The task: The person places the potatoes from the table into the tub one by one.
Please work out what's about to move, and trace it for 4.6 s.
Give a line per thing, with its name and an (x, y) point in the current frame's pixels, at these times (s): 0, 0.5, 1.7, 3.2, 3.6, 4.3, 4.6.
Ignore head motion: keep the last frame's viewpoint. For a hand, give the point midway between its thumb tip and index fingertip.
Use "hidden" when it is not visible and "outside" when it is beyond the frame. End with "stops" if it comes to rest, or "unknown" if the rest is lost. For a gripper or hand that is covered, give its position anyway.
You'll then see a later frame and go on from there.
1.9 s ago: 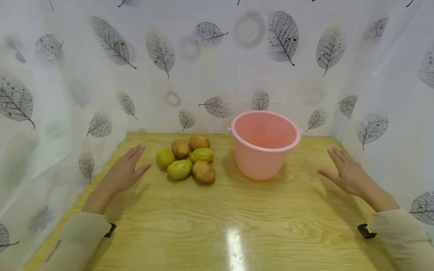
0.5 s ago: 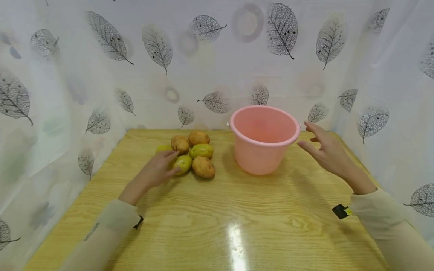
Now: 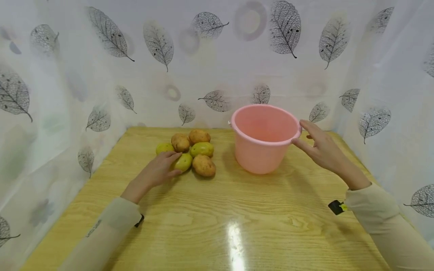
yellow-green potato: (182, 163) (182, 162) (182, 161) (203, 119) (217, 109) (248, 111) (257, 114)
left hand: (180, 162) (181, 163) (181, 159) (200, 115) (216, 107) (249, 109) (258, 114)

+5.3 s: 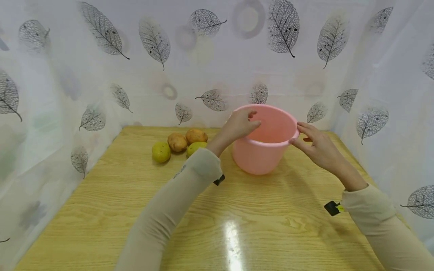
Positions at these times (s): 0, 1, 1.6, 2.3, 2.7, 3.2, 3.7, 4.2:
left hand: (259, 116) (204, 112) (170, 121) (151, 136) (154, 146) (157, 150) stops

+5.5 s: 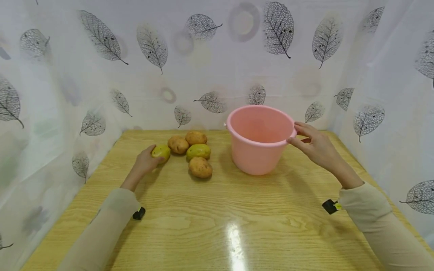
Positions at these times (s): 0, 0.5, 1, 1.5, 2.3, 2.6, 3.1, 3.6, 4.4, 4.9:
yellow-green potato with dark spots: (161, 154) (158, 153) (158, 145) (164, 139) (182, 128) (190, 123) (205, 117) (224, 112) (253, 115) (267, 120)
left hand: (158, 151) (154, 149) (155, 143) (162, 137) (181, 125) (188, 119) (204, 112) (224, 108) (255, 112) (269, 117)

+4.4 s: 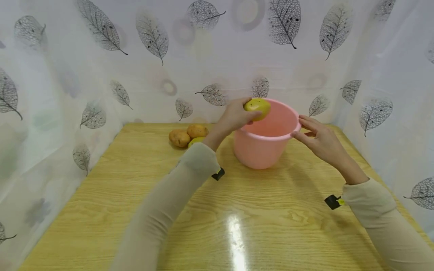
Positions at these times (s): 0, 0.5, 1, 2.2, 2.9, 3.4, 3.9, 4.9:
yellow-green potato with dark spots: (257, 109) (271, 114) hidden hidden hidden hidden hidden hidden
left hand: (259, 106) (273, 111) (263, 104) (184, 127) (172, 136) (175, 136) stops

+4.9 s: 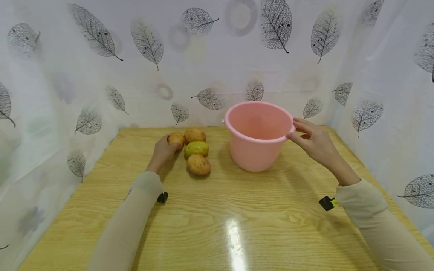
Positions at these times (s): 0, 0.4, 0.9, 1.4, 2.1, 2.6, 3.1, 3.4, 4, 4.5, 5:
brown potato: (176, 140) (170, 140) (166, 133) (167, 124) (181, 117) (195, 114) (216, 111) (228, 113) (252, 119) (264, 119) (251, 134)
left hand: (173, 139) (167, 138) (163, 130) (164, 121) (178, 113) (192, 108) (214, 103) (226, 104) (249, 107) (270, 113) (266, 113)

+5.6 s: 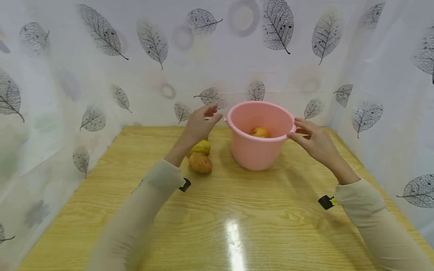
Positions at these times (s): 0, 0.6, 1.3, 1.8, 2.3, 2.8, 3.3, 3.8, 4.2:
left hand: (221, 110) (193, 128) (190, 147) (194, 156) (195, 159) (198, 159) (201, 160) (203, 160) (200, 157)

